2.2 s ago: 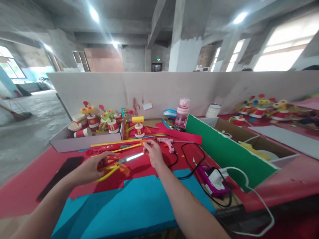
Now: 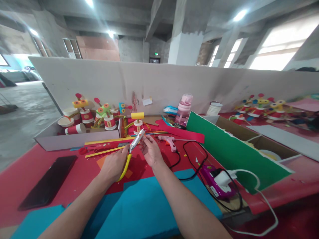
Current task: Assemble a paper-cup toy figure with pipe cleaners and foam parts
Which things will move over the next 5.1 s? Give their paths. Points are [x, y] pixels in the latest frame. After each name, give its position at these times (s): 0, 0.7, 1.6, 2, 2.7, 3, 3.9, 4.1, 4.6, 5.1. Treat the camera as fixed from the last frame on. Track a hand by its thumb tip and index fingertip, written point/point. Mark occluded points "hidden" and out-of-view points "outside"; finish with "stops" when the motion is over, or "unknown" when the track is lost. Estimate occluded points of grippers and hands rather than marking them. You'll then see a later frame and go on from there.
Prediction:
right hand: [142, 137]/[145, 137] [143, 136]/[145, 136] [144, 135]/[146, 135] stops

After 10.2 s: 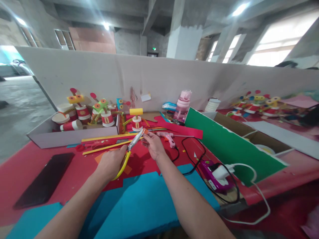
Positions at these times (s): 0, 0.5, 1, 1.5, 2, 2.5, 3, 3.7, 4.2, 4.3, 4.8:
right hand: [142, 134]/[143, 133] [143, 133]/[144, 132] [144, 132]/[144, 132] [144, 132]/[144, 132] [146, 131]/[146, 131] [147, 130]/[148, 131] [145, 132]/[145, 133] stops

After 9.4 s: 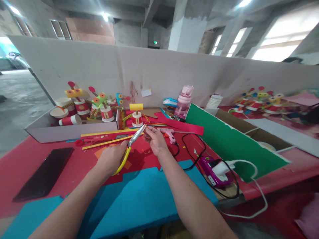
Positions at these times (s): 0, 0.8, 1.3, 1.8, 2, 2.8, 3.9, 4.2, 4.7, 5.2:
left hand: [122, 153]/[126, 145] [123, 152]/[125, 146] [124, 152]/[126, 146] [123, 153]/[126, 146] [123, 153]/[126, 145] [124, 153]/[126, 146] [124, 152]/[126, 147] [124, 152]/[126, 147] [124, 152]/[125, 147] [126, 148]/[127, 142]

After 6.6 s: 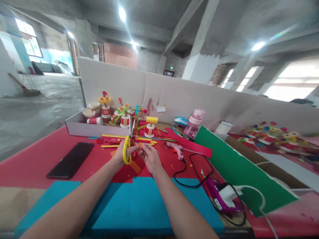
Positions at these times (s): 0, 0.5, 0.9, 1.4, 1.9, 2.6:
yellow-handled scissors: [129, 138] [131, 139] [140, 144] [142, 148] stops
small orange foam piece: [140, 145] [141, 146] [157, 139] [159, 138] stops
left hand: [141, 146]/[137, 137] [141, 146]/[138, 138] [136, 151]/[139, 143] [138, 153]/[140, 146] stops
right hand: [142, 144]/[142, 145] [144, 144]/[145, 144] [157, 137]/[158, 139] stops

